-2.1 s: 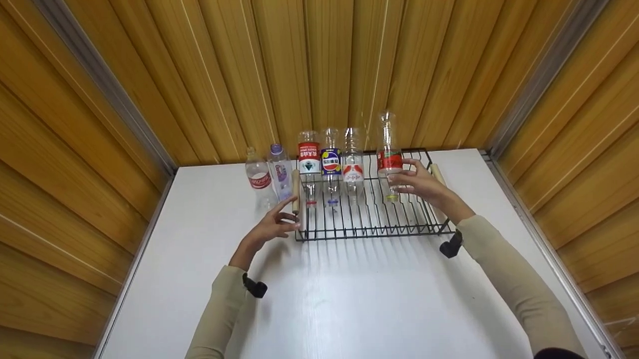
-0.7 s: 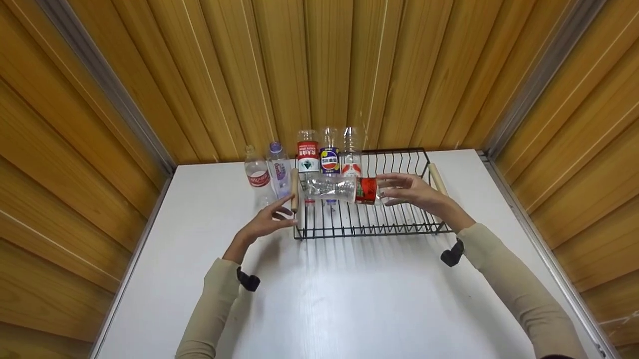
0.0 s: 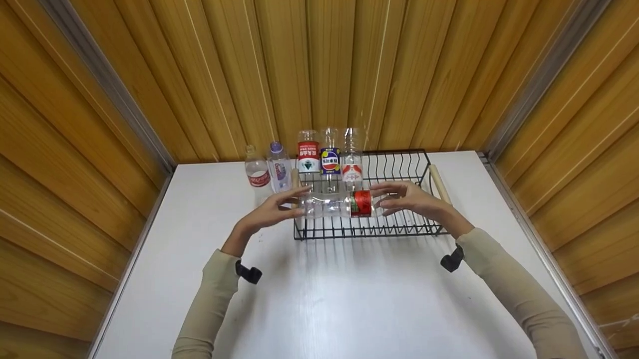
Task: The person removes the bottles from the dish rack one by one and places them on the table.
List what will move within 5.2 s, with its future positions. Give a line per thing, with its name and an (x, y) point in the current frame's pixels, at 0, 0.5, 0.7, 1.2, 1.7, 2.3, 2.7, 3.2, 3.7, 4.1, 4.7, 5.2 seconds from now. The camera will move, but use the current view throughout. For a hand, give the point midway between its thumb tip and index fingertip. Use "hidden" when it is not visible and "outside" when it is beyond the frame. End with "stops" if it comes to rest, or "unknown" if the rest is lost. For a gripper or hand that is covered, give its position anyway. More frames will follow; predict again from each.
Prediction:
clear bottle with red label and yellow neck ring: (345, 204) (344, 212) (343, 213) (338, 212) (320, 199) (284, 194) (269, 193) (248, 188) (235, 195) (227, 197) (234, 197) (236, 188)
left hand: (313, 203) (322, 217) (322, 219) (315, 219) (299, 214) (282, 218) (274, 219) (260, 212) (251, 216) (247, 218) (243, 213) (244, 205)
right hand: (382, 201) (379, 207) (380, 206) (395, 197) (414, 194) (442, 188) (450, 189) (451, 198) stops

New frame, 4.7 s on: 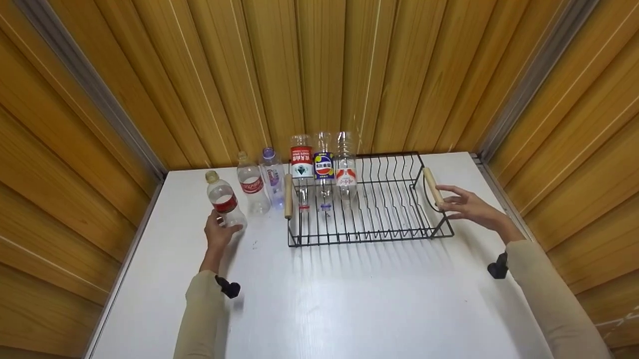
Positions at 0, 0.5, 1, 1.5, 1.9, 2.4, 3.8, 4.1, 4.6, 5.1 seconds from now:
clear bottle with red label and yellow neck ring: (227, 204) (228, 195) stops
left hand: (236, 220) (237, 211) (239, 209) (241, 211) (230, 215) (232, 219) (295, 215) stops
right hand: (446, 200) (445, 201) (445, 201) (445, 200) (445, 200) (445, 200) (444, 198) (442, 186) (403, 179) (367, 178)

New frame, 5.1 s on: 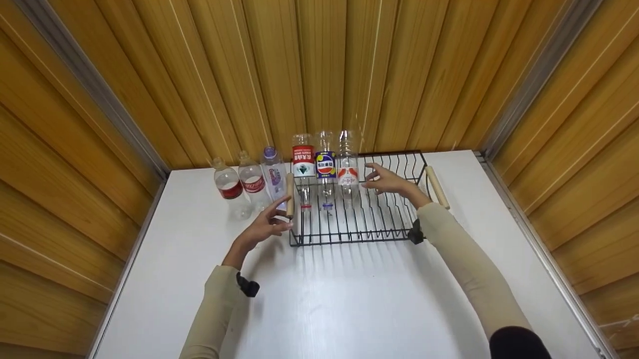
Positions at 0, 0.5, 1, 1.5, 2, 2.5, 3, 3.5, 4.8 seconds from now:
clear bottle with white and red label: (347, 171) (348, 171) (351, 170) (363, 161) (343, 173) (341, 185) (342, 190) (342, 206) (307, 203)
left hand: (297, 214) (296, 214) (296, 214) (296, 214) (296, 214) (296, 214) (292, 199) (313, 207) (290, 216)
right hand: (369, 177) (360, 179) (362, 182) (376, 175) (372, 183) (375, 189) (378, 191) (377, 198) (428, 188)

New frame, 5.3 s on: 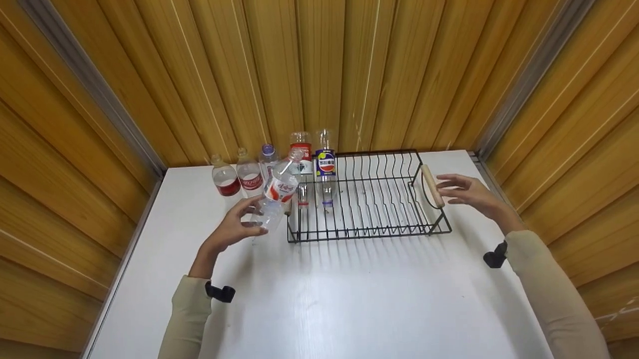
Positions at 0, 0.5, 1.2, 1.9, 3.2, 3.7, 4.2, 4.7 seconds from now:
clear bottle with white and red label: (279, 193) (258, 192) (225, 201) (209, 213) (210, 201) stops
left hand: (271, 216) (261, 217) (238, 224) (222, 231) (218, 217) (216, 217) (206, 222) (215, 234)

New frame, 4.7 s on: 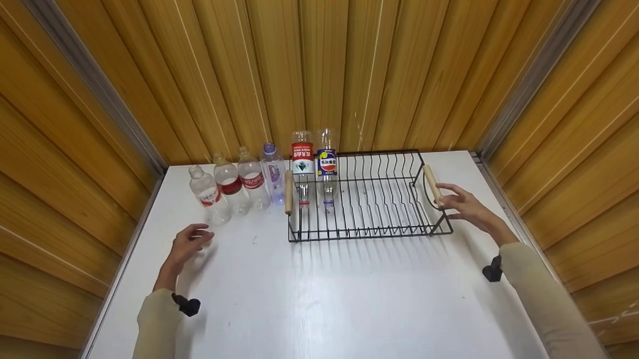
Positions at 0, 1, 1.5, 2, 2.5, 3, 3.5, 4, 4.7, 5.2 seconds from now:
clear Pepsi bottle with blue label: (327, 169) (327, 169) (327, 169) (327, 169) (327, 169) (325, 168) (326, 168) (350, 157) (351, 153) (336, 170)
left hand: (216, 233) (291, 215) stops
right hand: (444, 195) (444, 196) (440, 188) (391, 184) (349, 181) (335, 182) (336, 184) (359, 175) (366, 171) (368, 179)

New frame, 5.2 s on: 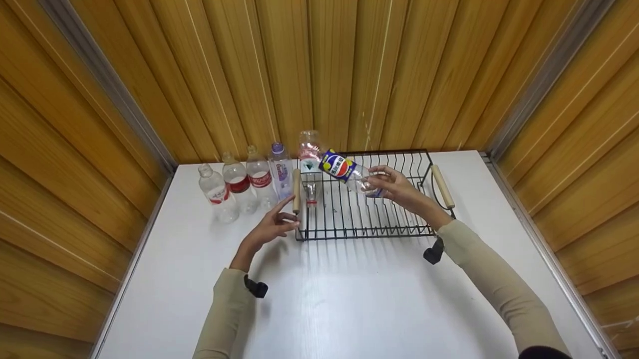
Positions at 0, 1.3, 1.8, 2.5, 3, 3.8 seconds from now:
clear Pepsi bottle with blue label: (343, 170) (344, 200) (347, 204) (322, 196) (297, 192) (269, 191)
left hand: (302, 212) (322, 204) (328, 214) (307, 211) (291, 212) (276, 214)
right hand: (375, 179) (378, 189) (378, 189) (428, 178) (447, 179) (447, 189)

